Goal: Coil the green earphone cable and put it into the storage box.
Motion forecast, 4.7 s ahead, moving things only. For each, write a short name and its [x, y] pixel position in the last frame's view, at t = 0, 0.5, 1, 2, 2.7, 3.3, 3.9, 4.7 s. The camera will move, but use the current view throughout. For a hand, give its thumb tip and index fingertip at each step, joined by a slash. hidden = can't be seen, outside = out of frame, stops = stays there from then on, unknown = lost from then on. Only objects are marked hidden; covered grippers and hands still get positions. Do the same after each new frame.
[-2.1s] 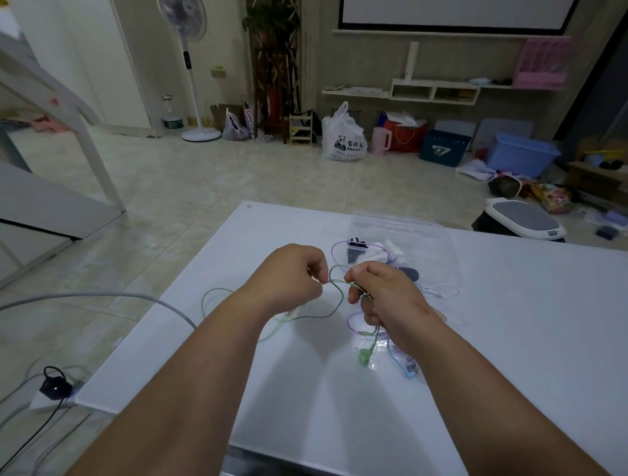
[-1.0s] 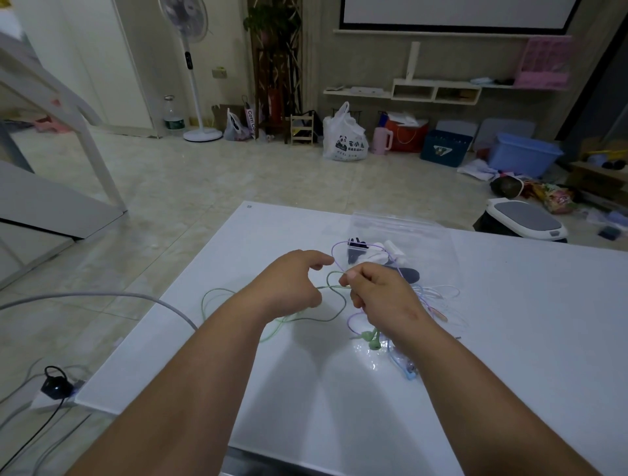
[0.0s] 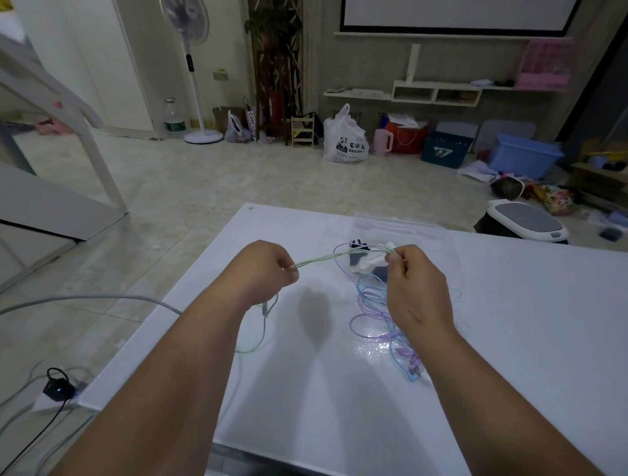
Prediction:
green earphone cable: [329, 256] [322, 238] [325, 245] [323, 266] [322, 273] [318, 274] [313, 250] [330, 291]
left hand: [296, 270]/[292, 274] [312, 273]/[314, 270] [308, 278]/[314, 275] [297, 224]/[305, 236] [275, 221]/[285, 234] [270, 227]/[275, 235] [251, 194]/[275, 191] [306, 242]/[299, 257]
right hand: [398, 249]/[387, 258] [375, 266]/[373, 284] [386, 267]/[382, 279] [335, 294]/[330, 293] [336, 304]/[347, 322] [334, 304]/[346, 329] [340, 274]/[351, 301] [358, 258]/[349, 269]

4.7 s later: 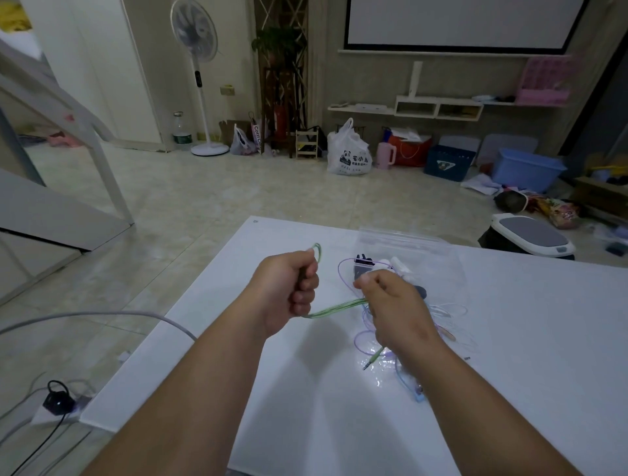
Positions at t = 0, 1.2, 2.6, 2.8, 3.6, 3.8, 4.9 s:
green earphone cable: [336, 308] [353, 292] [352, 318] [358, 326] [363, 341] [365, 337] [392, 381]
bunch of blue, purple and white earphones: [378, 334] [378, 334] [378, 334] [378, 334] [378, 334] [378, 334] [403, 322]
left hand: [312, 258]/[306, 274] [332, 280]/[337, 266] [329, 299]/[337, 299] [346, 308]/[352, 308] [348, 334]/[370, 334] [352, 330]/[371, 329] [373, 337]/[381, 335]
right hand: [364, 275]/[355, 286] [373, 276]/[377, 275] [362, 333]/[359, 325] [375, 342]/[371, 344] [372, 337]/[367, 337] [370, 355]/[370, 350] [402, 335]/[394, 312]

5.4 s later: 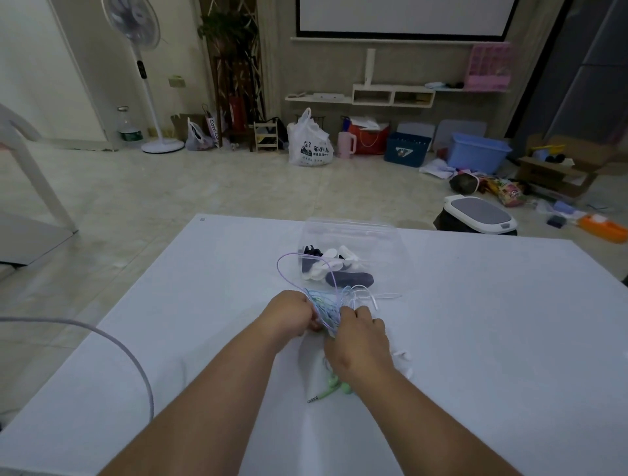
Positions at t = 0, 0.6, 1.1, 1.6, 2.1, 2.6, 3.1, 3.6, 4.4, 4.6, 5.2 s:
green earphone cable: [335, 381] [341, 357] [345, 351] [343, 337] [337, 336] [351, 283] [365, 206] [369, 192] [348, 255] [341, 259] [345, 266]
bunch of blue, purple and white earphones: [330, 308] [330, 318] [336, 322] [338, 322] [334, 324] [351, 271] [368, 195] [369, 181] [344, 242] [346, 244] [346, 252]
left hand: [310, 324]/[315, 322] [320, 337]/[330, 277] [332, 336]/[326, 315] [314, 318]/[314, 311] [314, 321]/[313, 311] [336, 271]/[331, 263] [346, 207]/[345, 205] [360, 191]/[365, 196] [339, 260]/[348, 235] [344, 236]/[350, 223] [336, 257]/[335, 261]
right hand: [331, 334]/[342, 313] [355, 333]/[336, 320] [339, 328]/[339, 322] [336, 339]/[348, 308] [350, 329]/[347, 322] [365, 282]/[360, 276] [387, 210]/[376, 207] [388, 194]/[376, 192] [355, 263]/[361, 259] [354, 265]/[361, 261] [350, 267]/[350, 254]

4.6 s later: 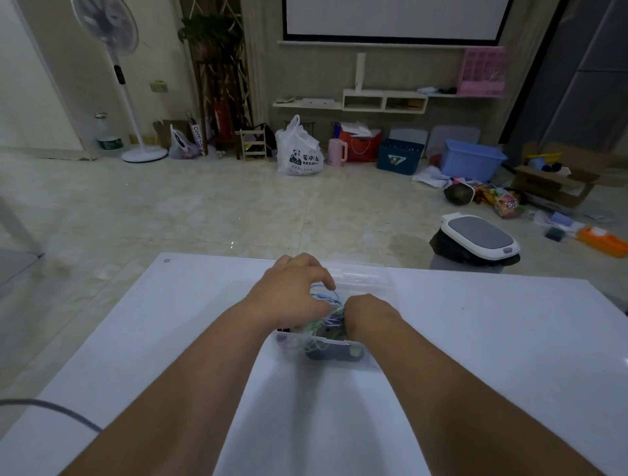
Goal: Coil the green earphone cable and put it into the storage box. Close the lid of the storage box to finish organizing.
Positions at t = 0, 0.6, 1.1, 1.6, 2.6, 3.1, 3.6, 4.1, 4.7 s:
green earphone cable: [326, 326] [331, 335] [332, 382] [326, 469] outside outside stops
bunch of blue, purple and white earphones: [331, 312] [332, 324] [332, 385] outside outside outside stops
clear plastic storage box with hinged lid: [330, 324] [330, 324] [330, 324] [330, 324] [330, 324] [330, 324] [324, 412] [319, 400] [323, 384]
left hand: [329, 302]/[336, 282] [321, 320]/[319, 322] [317, 349]/[316, 360] [310, 401]/[315, 392] [302, 422]/[319, 422] [294, 375]/[315, 382] [267, 356]/[265, 335] [243, 348]/[254, 325] [247, 345]/[256, 322]
right hand: [342, 328]/[351, 319] [337, 341]/[338, 317] [351, 381]/[341, 367] [354, 393]/[336, 373] [352, 420]/[330, 419] [355, 387]/[340, 387] [388, 378]/[389, 341] [395, 349]/[386, 341] [399, 356]/[392, 332]

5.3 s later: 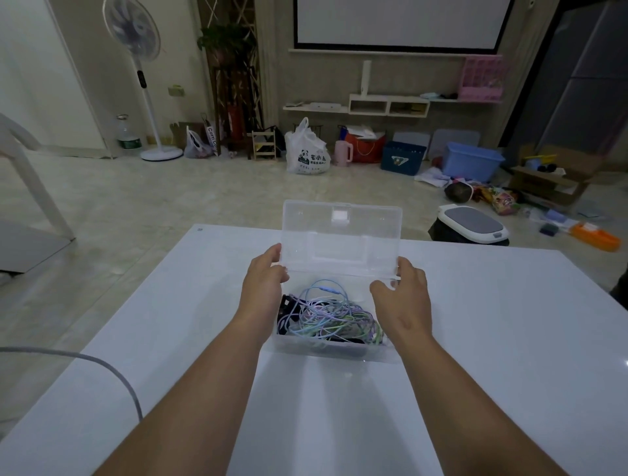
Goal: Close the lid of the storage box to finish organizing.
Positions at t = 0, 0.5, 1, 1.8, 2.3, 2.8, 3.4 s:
clear plastic storage box with hinged lid: [334, 302] [332, 316] [334, 323] [335, 314] [336, 312] stops
left hand: [283, 275]/[289, 244] [254, 245]/[272, 266] [281, 282]/[274, 290] [329, 328]/[305, 271] [332, 330]/[302, 268] [283, 278]/[283, 256] [283, 272]/[283, 254]
right hand: [376, 280]/[396, 256] [407, 262]/[391, 274] [387, 289]/[389, 291] [339, 324]/[372, 274] [338, 331]/[380, 270] [382, 291]/[377, 269] [390, 279]/[389, 265]

